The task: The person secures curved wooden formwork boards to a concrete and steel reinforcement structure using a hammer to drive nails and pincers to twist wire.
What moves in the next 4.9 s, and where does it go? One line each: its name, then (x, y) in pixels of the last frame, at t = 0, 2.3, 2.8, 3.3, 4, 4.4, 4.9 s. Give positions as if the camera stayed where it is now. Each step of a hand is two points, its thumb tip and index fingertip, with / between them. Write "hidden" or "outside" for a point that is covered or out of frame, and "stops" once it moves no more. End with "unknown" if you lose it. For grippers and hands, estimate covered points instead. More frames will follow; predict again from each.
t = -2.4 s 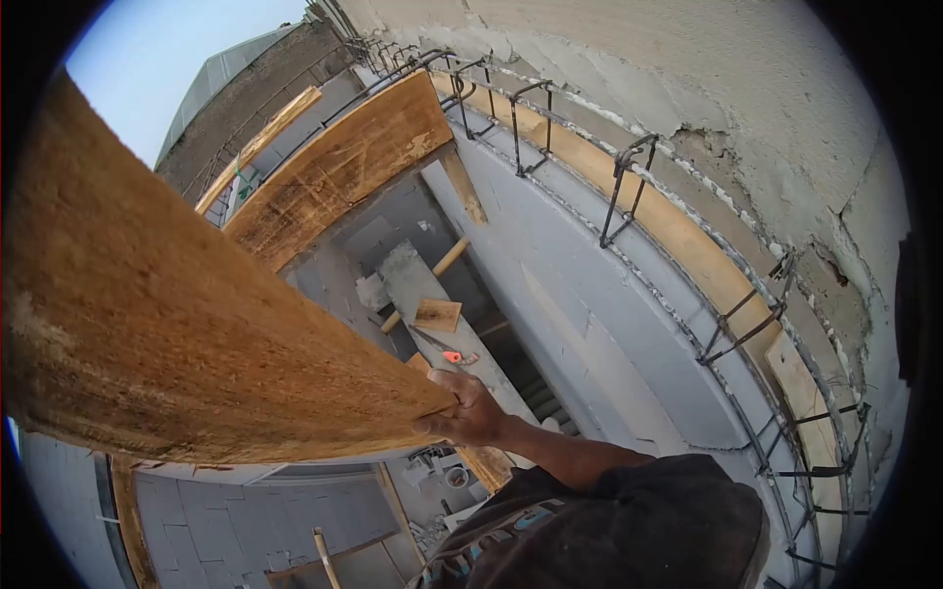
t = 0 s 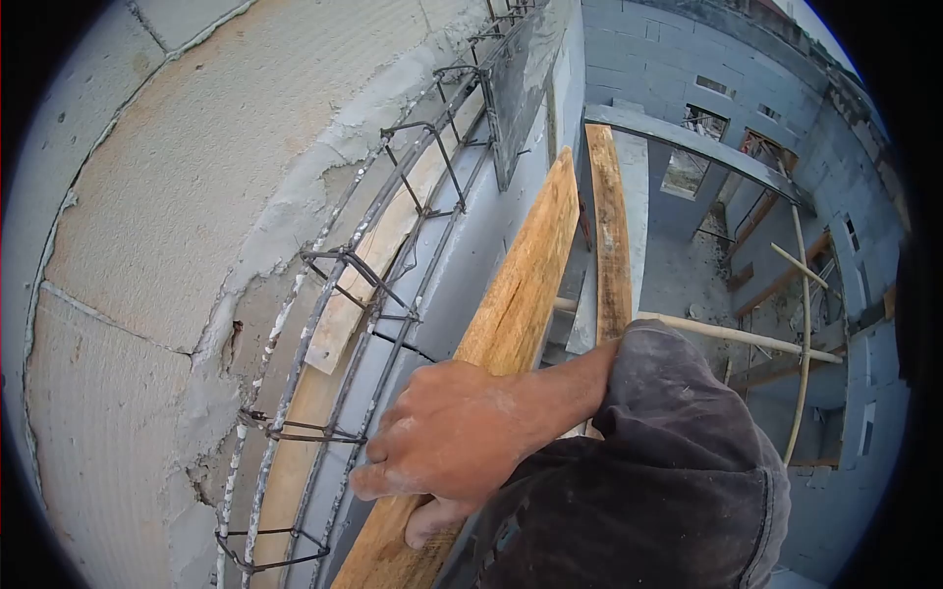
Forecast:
long wide wooden plank: hidden hidden outside outside outside outside (161, 563)

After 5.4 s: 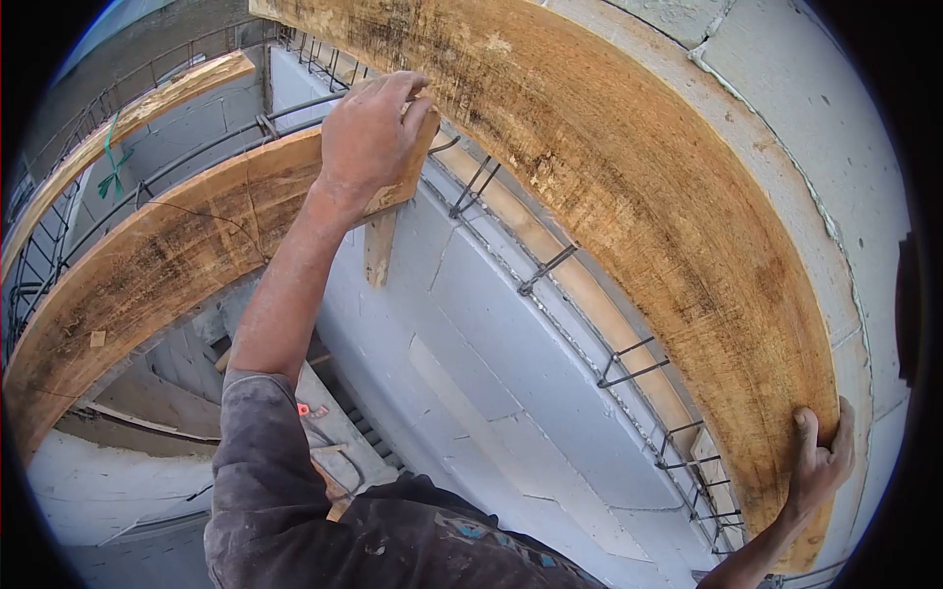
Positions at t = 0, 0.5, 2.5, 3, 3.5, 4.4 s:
long wide wooden plank: (656, 199) (638, 196) hidden (770, 369) (650, 192) (648, 190)
left hand: (429, 105)/(420, 88) (410, 124)/(400, 98) unknown

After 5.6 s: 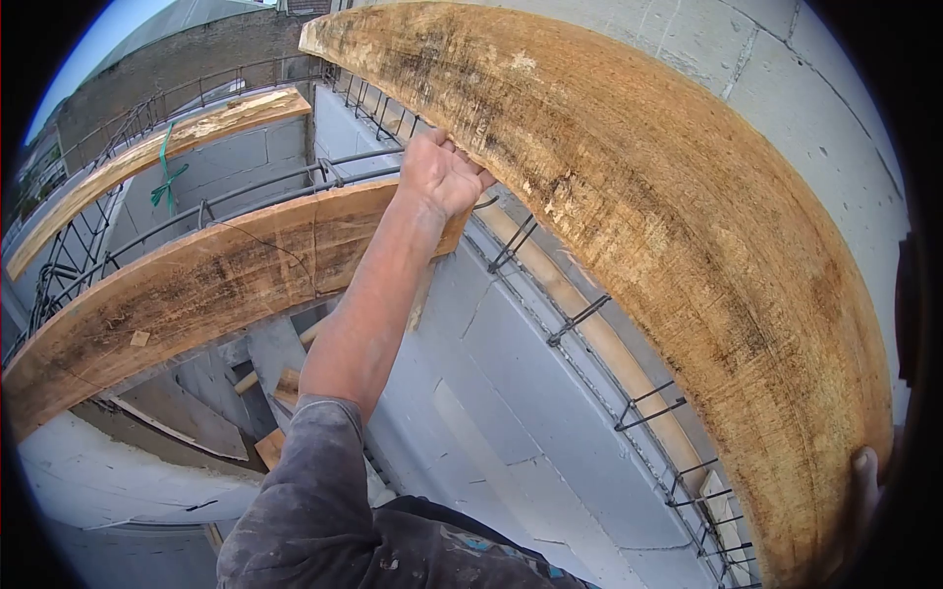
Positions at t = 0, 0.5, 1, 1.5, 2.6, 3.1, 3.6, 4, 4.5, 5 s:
long wide wooden plank: (678, 221) (557, 233) (503, 264) (398, 397) hidden hidden outside outside outside outside
left hand: (448, 126)/(479, 118) (420, 144)/(467, 128) (383, 158)/(422, 143) (201, 265)/(232, 218) unknown
right hand: (857, 449)/(876, 437) (726, 548)/(766, 524) (578, 540)/(592, 534) (455, 484)/(458, 473) outside (337, 459)/(337, 451) (348, 432)/(355, 429) (342, 459)/(345, 453) (343, 456)/(339, 452) (327, 436)/(316, 431)

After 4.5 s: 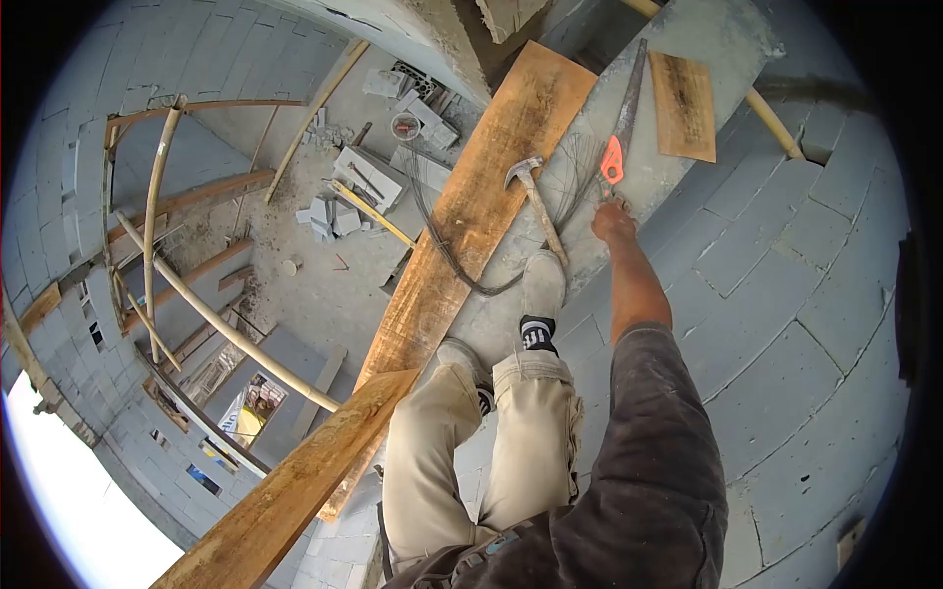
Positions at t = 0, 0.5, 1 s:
long wide wooden plank: (243, 537) outside hidden
hand saw with orange handle: (613, 156) (654, 170) (686, 396)
right hand: (596, 220)/(600, 207) (657, 229)/(659, 196) (640, 490)/(687, 459)

